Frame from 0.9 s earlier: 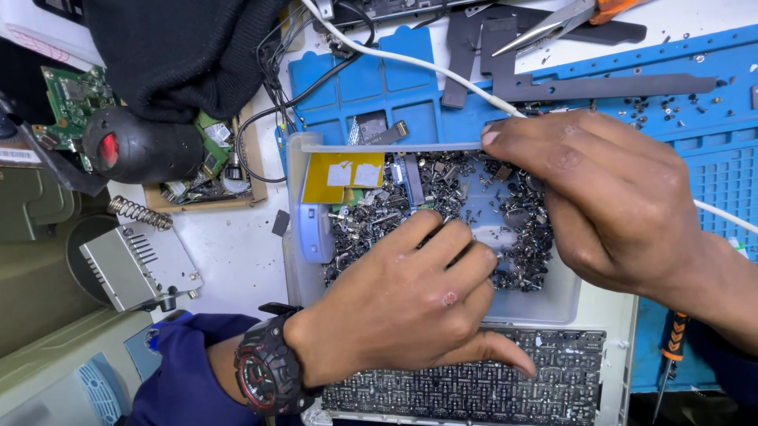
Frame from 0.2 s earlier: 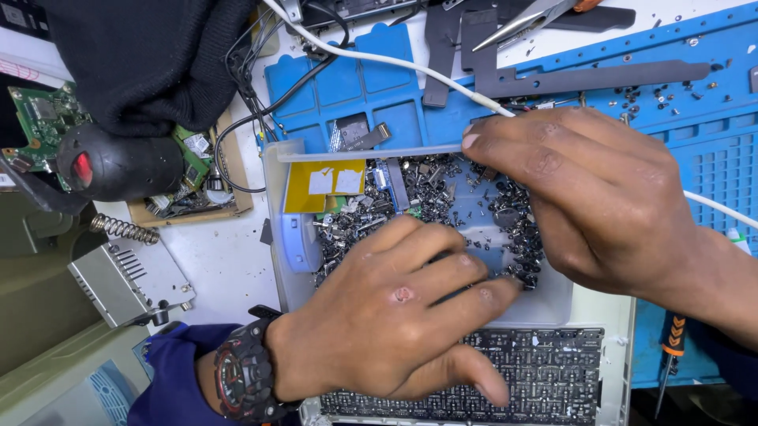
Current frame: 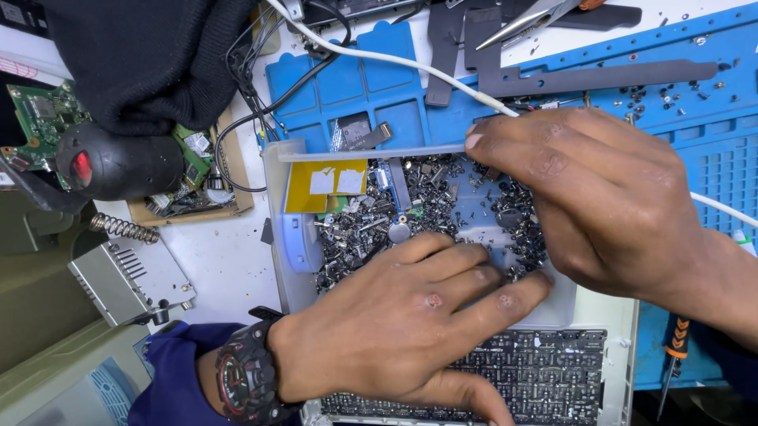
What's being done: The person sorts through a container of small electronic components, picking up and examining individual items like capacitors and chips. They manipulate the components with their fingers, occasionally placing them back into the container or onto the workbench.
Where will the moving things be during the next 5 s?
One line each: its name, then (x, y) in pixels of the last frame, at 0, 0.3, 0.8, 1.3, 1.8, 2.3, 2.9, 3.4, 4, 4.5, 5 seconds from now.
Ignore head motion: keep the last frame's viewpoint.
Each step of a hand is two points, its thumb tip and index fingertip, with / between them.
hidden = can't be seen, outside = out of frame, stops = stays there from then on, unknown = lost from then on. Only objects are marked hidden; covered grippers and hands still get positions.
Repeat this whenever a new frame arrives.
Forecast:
translucent plastic parts box with hinged lid: (424, 237) (424, 237) (423, 238) (427, 240) (427, 237) (430, 234) (427, 230) (425, 220) stops
dark round coin cell: (509, 219) (509, 219) (509, 219) (476, 218) (451, 217) stops
left hand: (511, 424)/(536, 283) (523, 405)/(485, 280) (504, 307)/(480, 284) (531, 361)/(449, 301) (537, 417)/(454, 305) (537, 425)/(446, 325) (538, 405)/(465, 300) (545, 373)/(509, 270) (550, 373)/(487, 288) (545, 378)/(522, 278) (548, 379)/(506, 294)
right hand: (556, 156)/(480, 150) (554, 156)/(480, 151) (550, 172)/(496, 129) (547, 172)/(486, 140) (551, 175)/(484, 145) (549, 173)/(483, 144) (549, 169)/(483, 144) (554, 154)/(481, 141) (542, 153)/(481, 138) (534, 158)/(481, 137) (534, 156)/(482, 139)

